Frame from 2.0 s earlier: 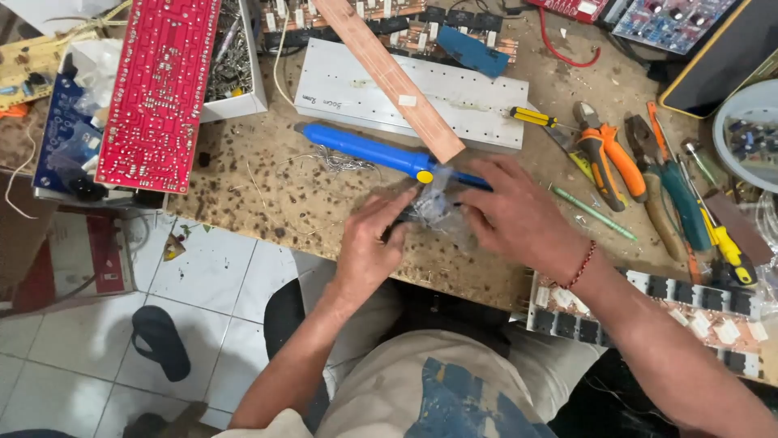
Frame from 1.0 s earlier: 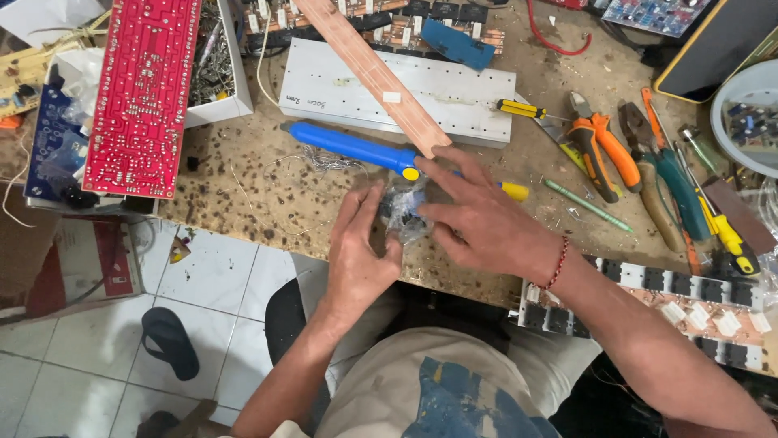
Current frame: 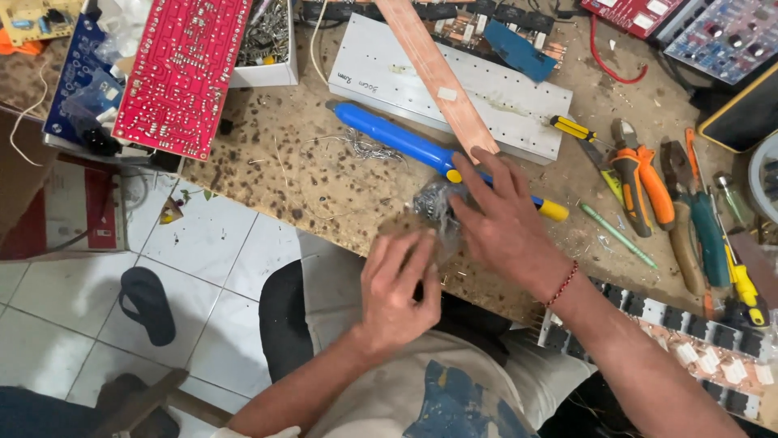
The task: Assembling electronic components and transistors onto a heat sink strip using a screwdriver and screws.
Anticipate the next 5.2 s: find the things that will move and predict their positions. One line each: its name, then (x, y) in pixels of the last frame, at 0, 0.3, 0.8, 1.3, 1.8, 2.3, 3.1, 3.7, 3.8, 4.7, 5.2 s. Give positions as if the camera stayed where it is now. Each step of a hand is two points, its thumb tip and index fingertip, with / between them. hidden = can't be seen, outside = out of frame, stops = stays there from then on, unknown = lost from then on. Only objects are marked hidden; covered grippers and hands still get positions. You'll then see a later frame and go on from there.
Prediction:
small blue insulating pad: hidden hidden hidden hidden hidden (497, 214) (664, 391) (754, 424) outside (735, 405) (731, 405)
copper board with black transistors and angled white resistors: (671, 349) (671, 349) (671, 349) (671, 349) (671, 349) (671, 349) (671, 349) (671, 349) (671, 349) (628, 319) (648, 315)
long aluminium heat sink strip: (666, 349) (666, 349) (666, 349) (666, 349) (666, 349) (666, 349) (666, 349) (666, 349) (666, 349) (584, 310) (560, 299)
left hand: (429, 262)/(437, 232) (443, 280)/(453, 251) (446, 276)/(453, 248) (452, 248)/(466, 227) (448, 256)/(464, 238) (472, 251)/(472, 235) (571, 342)/(587, 338) (634, 359)/(669, 309) (638, 328)/(626, 267) (520, 311)/(486, 255) (606, 326)/(648, 282)
right hand: (466, 215)/(455, 201) (470, 208)/(460, 202) (472, 216)/(474, 214) (469, 216)/(473, 211) (488, 212)/(473, 208) (508, 213)/(501, 192) (656, 397)/(663, 379) (747, 428)/(760, 422) outside (735, 410)/(729, 407) (726, 410)/(722, 403)

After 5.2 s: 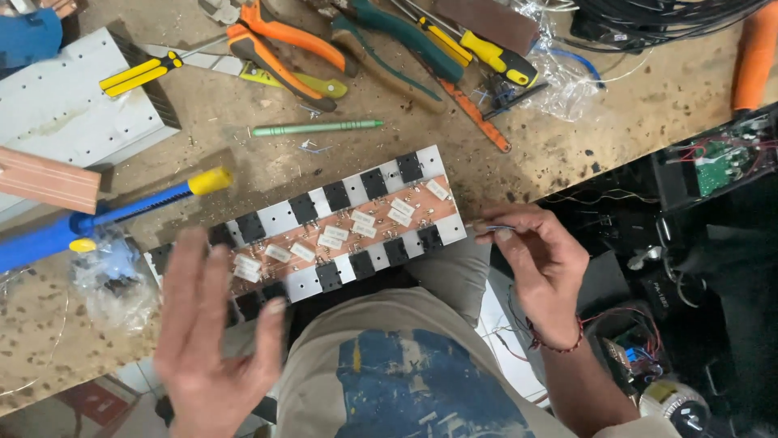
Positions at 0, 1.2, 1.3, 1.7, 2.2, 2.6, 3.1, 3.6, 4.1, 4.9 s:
small blue insulating pad: (498, 227) (460, 234) (454, 234) (447, 234) (448, 233) (447, 231) (435, 238) (428, 240) stops
left hand: (276, 293)/(217, 250) (362, 258)/(344, 204) (360, 250)/(344, 200) (392, 251)/(391, 198) (406, 218)/(413, 199) (411, 214)/(409, 199) (392, 197)/(395, 188) (386, 186)/(390, 181) (408, 224)/(407, 205) (410, 268)/(422, 254)
right hand: (500, 234)/(496, 227) (473, 240)/(473, 238) (468, 236)/(466, 236) (462, 234)/(454, 227) (481, 234)/(471, 227) (483, 248)/(454, 236) (470, 255)/(444, 237) (456, 265)/(437, 242) (453, 272)/(444, 240) (450, 267)/(440, 237)

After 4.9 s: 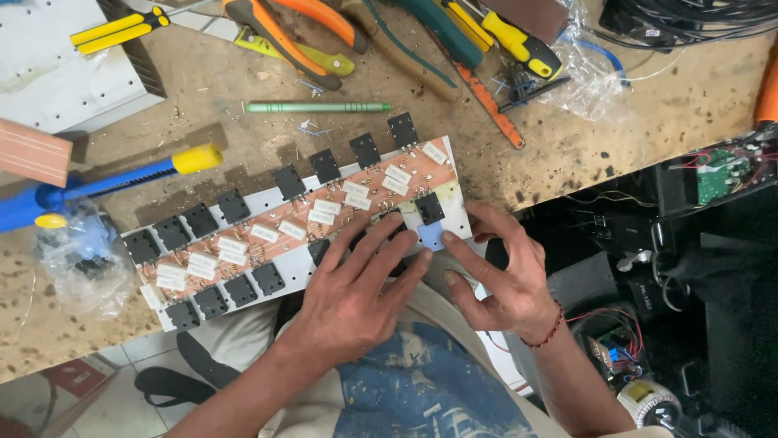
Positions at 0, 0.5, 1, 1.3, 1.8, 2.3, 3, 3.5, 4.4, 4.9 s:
copper board with black transistors and angled white resistors: (297, 224) (297, 224) (297, 224) (297, 224) (295, 229) (291, 233) (296, 242) (297, 243) (294, 243) (302, 246)
left hand: (412, 269)/(425, 255) (410, 269)/(424, 251) (409, 269)/(423, 253) (396, 281)/(403, 255) (135, 311)/(89, 285) (180, 318)/(134, 292) (181, 320)/(135, 288) (182, 322)/(137, 293) (185, 328)/(137, 296) (160, 342)/(117, 318)
right hand: (452, 269)/(445, 237) (452, 268)/(444, 238) (448, 271)/(443, 241) (485, 239)/(484, 215) (443, 188)/(433, 153) (437, 197)/(429, 175) (440, 213)/(431, 193) (437, 211)/(434, 193) (443, 211)/(428, 191) (446, 222)/(435, 191)

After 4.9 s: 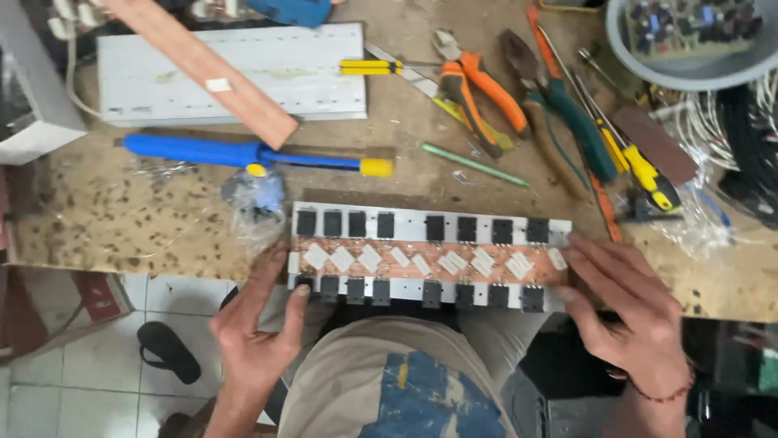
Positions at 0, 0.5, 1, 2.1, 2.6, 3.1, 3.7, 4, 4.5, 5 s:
bare copper circuit strip: (204, 67) (204, 67) (200, 73) (217, 116) stops
copper board with black transistors and straight white resistors: hidden outside outside outside outside outside outside (152, 27) outside outside
left hand: (299, 287)/(280, 255) (137, 226)/(124, 200) (198, 132)/(228, 91) outside outside outside outside outside outside outside
right hand: (568, 283)/(567, 256) (476, 197)/(445, 159) (310, 70)/(317, 42) outside unknown

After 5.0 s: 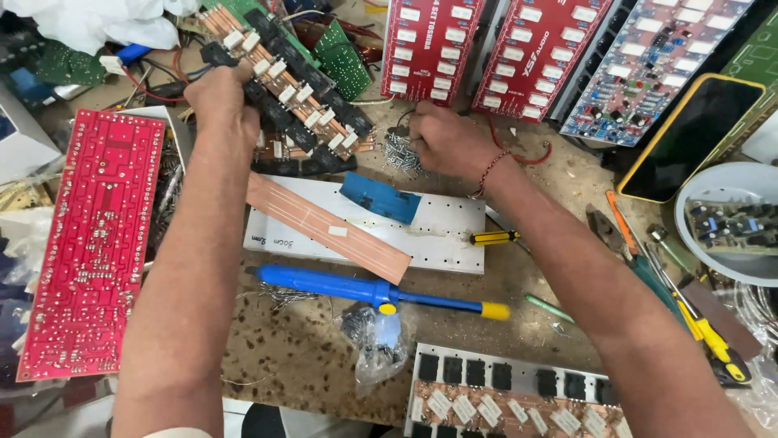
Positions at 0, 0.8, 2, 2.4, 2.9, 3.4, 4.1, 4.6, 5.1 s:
copper board with black transistors and angled white resistors: (523, 411) (523, 411) (511, 411) (499, 409) (505, 414) (502, 415) (500, 414) (502, 416) (507, 413)
copper board with black transistors and straight white resistors: (286, 88) (300, 113) hidden hidden hidden hidden hidden hidden hidden
small metal screw: hidden (578, 277) outside outside outside outside outside outside outside
left hand: (253, 70)/(219, 72) (270, 128)/(265, 120) outside outside outside outside outside outside outside
right hand: (423, 143)/(423, 151) (601, 290)/(565, 262) outside outside outside outside outside outside outside

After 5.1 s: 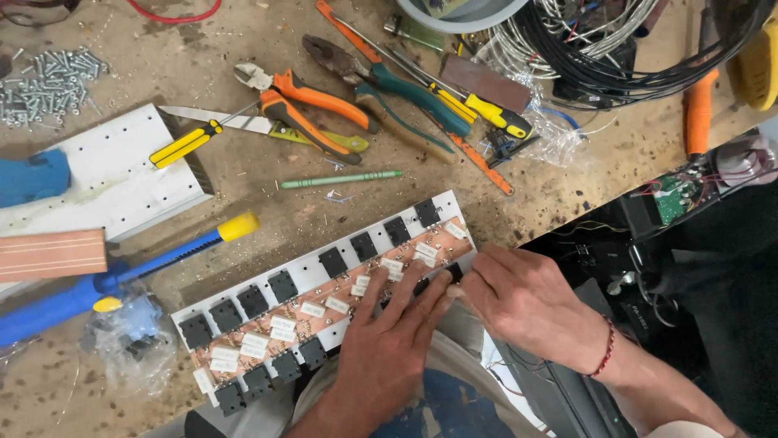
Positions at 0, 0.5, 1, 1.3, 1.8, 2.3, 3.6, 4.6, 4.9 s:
screwdriver with thick yellow and black handle: (487, 111) (487, 111) (482, 106) (491, 111) (522, 97) hidden (526, 306) (507, 304) (521, 304)
right hand: (462, 272)/(489, 297) (470, 271)/(473, 292) (510, 123)/(522, 118) (531, 125)/(527, 112) (548, 110)/(540, 87) unknown

